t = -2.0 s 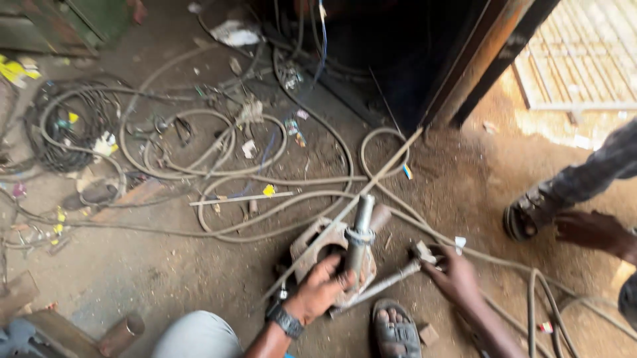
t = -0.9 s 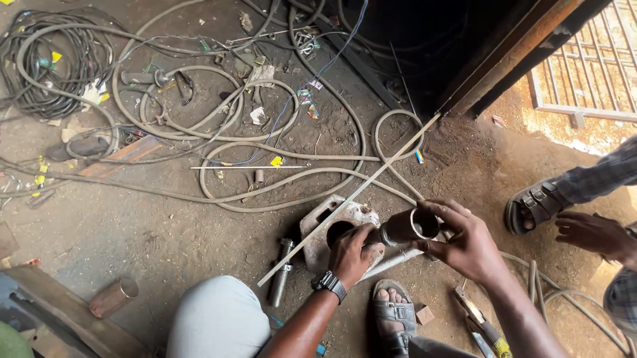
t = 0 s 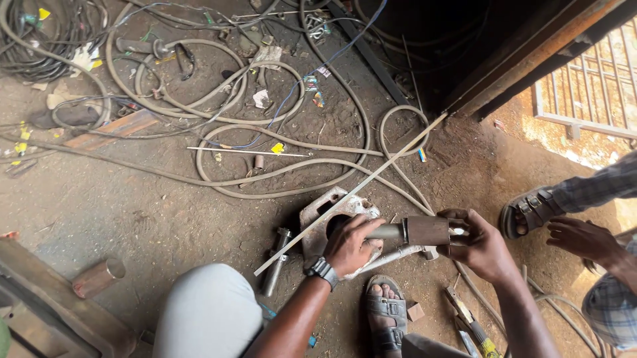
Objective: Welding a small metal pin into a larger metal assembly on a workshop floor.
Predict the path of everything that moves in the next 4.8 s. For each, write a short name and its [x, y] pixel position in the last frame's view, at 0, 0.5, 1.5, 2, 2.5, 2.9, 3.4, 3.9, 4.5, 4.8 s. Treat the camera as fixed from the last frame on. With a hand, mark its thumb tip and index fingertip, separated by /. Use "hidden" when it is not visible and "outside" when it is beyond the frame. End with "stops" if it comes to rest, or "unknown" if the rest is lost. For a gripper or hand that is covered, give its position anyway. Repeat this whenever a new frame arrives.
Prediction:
steel pin with collar: [398, 232] [392, 232] [389, 211] [397, 213] [396, 211] [395, 203] [394, 199] [395, 199] [388, 207] [397, 204]
rusty metal pipe sleeve: [427, 231] [396, 245] [379, 224] hidden hidden hidden hidden hidden hidden hidden
metal-handled hammer: [403, 252] [403, 252] [403, 252] [403, 252] [405, 240] [416, 246] [472, 232] [469, 238] [447, 236] [537, 230]
left hand: [378, 245]/[381, 219] [391, 235]/[393, 219] [393, 217]/[395, 200] [398, 231]/[404, 206] [394, 229]/[400, 203] [393, 221]/[403, 198] [392, 217]/[402, 192] [393, 218]/[393, 196] [394, 218]/[399, 192] [397, 221]/[403, 191]
right hand: [439, 252]/[442, 216] [388, 263]/[384, 224] [364, 237]/[371, 203] [363, 236]/[365, 210] [386, 245]/[398, 228] [403, 240]/[406, 232] [458, 258]/[469, 232] [456, 272]/[470, 223] [448, 265]/[452, 221] [509, 260]/[545, 209]

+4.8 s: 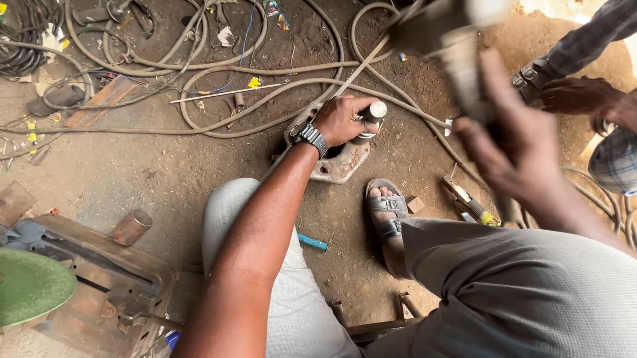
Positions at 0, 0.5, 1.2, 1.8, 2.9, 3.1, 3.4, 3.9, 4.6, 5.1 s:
steel pin with collar: [374, 115] [369, 116] [368, 124] [354, 93] [361, 102] [361, 99] [358, 107] [358, 95] stops
metal-handled hammer: [465, 75] [441, 96] [409, 110] [419, 100] [431, 52] [526, 113] [411, 94] [472, 64] [416, 83] [396, 100]
left hand: [377, 131]/[379, 101] [372, 130]/[374, 101] [374, 134]/[378, 108] [367, 110]/[350, 85] [362, 117]/[361, 86] [362, 117]/[363, 86] [360, 120]/[355, 91] [364, 115]/[360, 83] [361, 111]/[356, 83] [363, 114]/[364, 85]
right hand: [463, 125]/[488, 61] [435, 137]/[451, 84] [417, 150]/[422, 103] [423, 142]/[434, 91] [436, 99]/[448, 43] [473, 95]/[476, 80] [417, 129]/[423, 83] [468, 114]/[489, 48] [430, 127]/[435, 121] [415, 138]/[430, 135]

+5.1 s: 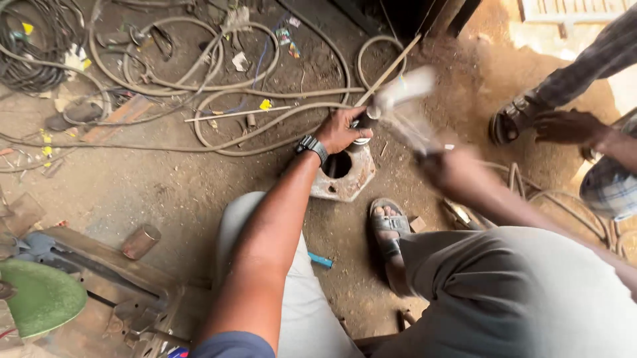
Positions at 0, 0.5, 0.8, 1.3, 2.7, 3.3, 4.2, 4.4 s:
steel pin with collar: [368, 118] [363, 106] [364, 113] [361, 118] [354, 126] [352, 122] [330, 164] [336, 177]
rusty metal pipe sleeve: hidden hidden hidden hidden hidden hidden [341, 141] [348, 152]
metal-handled hammer: [406, 127] [438, 140] [448, 139] [470, 109] [508, 81] [420, 120] [412, 185] [405, 186]
left hand: [370, 136]/[371, 109] [374, 122]/[368, 93] [379, 128]/[368, 103] [374, 134]/[369, 121] [367, 139]/[356, 109] [368, 136]/[356, 105] [328, 188]/[324, 170] [333, 201]/[328, 185]
right hand: [422, 162]/[436, 158] [439, 179]/[447, 165] [448, 179]/[456, 180] [481, 159]/[481, 163] [464, 119]/[464, 127] [431, 151]/[435, 168] [413, 212]/[417, 221] [409, 211]/[414, 219]

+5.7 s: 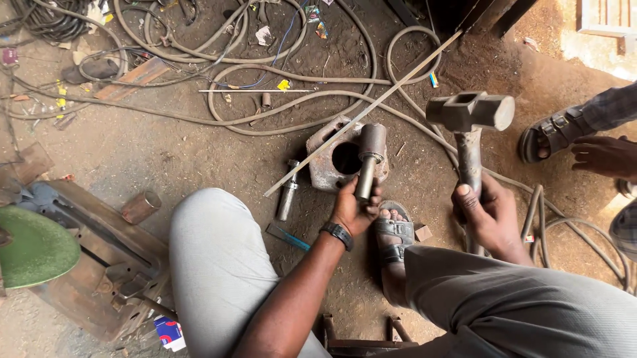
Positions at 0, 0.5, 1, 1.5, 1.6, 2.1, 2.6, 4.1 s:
steel pin with collar: [367, 172] [374, 172] [380, 167] [368, 170] [364, 171] [368, 167] [366, 163] [383, 177]
rusty metal pipe sleeve: [372, 141] [382, 145] [386, 140] [369, 141] [363, 142] [372, 140] [372, 137] [402, 160]
metal-handled hammer: [469, 154] [447, 165] [452, 171] [458, 177] [457, 179] [446, 182] [562, 202] [445, 158]
left hand: [355, 172]/[374, 178] [379, 178]/[380, 185] [368, 163]/[384, 181] [368, 178]/[374, 188] [365, 179]/[374, 182] [379, 188]/[374, 178] [377, 181]/[371, 182] [382, 194]/[368, 180]
right hand: [460, 188]/[459, 192] [441, 203]/[443, 206] [442, 207]/[445, 213] [446, 211]/[449, 218] [446, 213]/[449, 222] [438, 217]/[444, 224] [551, 196]/[543, 196] [448, 189]/[445, 196]

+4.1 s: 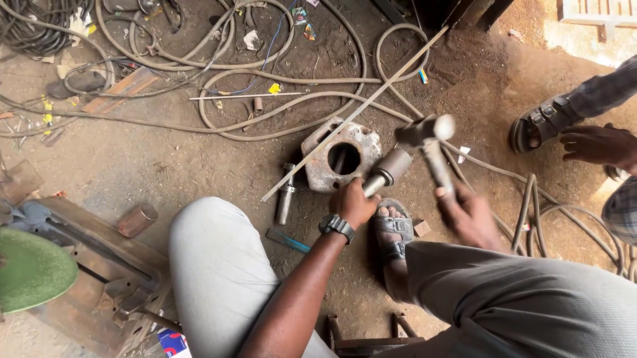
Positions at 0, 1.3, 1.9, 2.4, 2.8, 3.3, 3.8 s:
steel pin with collar: [376, 182] [377, 177] [367, 174] [361, 178] [360, 176] [359, 171] [356, 169]
rusty metal pipe sleeve: [394, 164] [386, 156] [371, 149] [364, 152] [363, 146] stops
metal-handled hammer: [436, 161] [471, 172] [492, 166] [420, 156] [402, 168] [410, 170] [436, 206]
left hand: [375, 198]/[362, 185] [384, 195]/[379, 197] [366, 183]/[370, 192] [354, 184]/[362, 196] [353, 183]/[364, 194] [354, 171]/[362, 184] [362, 186]/[360, 187]
right hand: [440, 192]/[438, 199] [455, 199]/[453, 203] [468, 194]/[464, 199] [424, 187]/[431, 196] [413, 194]/[421, 201] [417, 197]/[420, 207] [530, 170]/[541, 170]

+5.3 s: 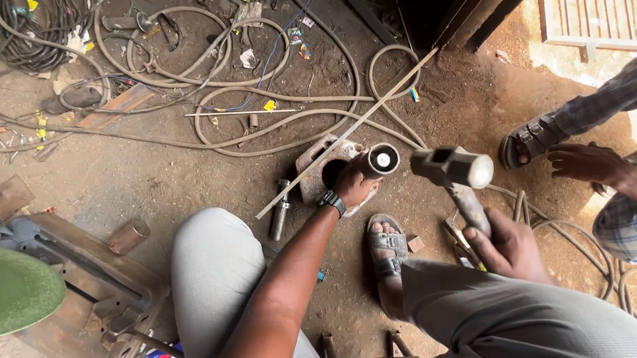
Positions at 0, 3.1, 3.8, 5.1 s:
steel pin with collar: [381, 161] [362, 159] [360, 166] [372, 153]
rusty metal pipe sleeve: [378, 162] [369, 134] [364, 135] [369, 155]
metal-handled hammer: [465, 199] [430, 208] [435, 206] [609, 237]
left hand: [379, 176]/[376, 158] [371, 170]/[369, 175] [375, 170]/[368, 168] [380, 167]/[369, 154]
right hand: [465, 234]/[474, 235] [552, 161]/[533, 150] [487, 214]/[497, 207] [540, 223]/[539, 205]

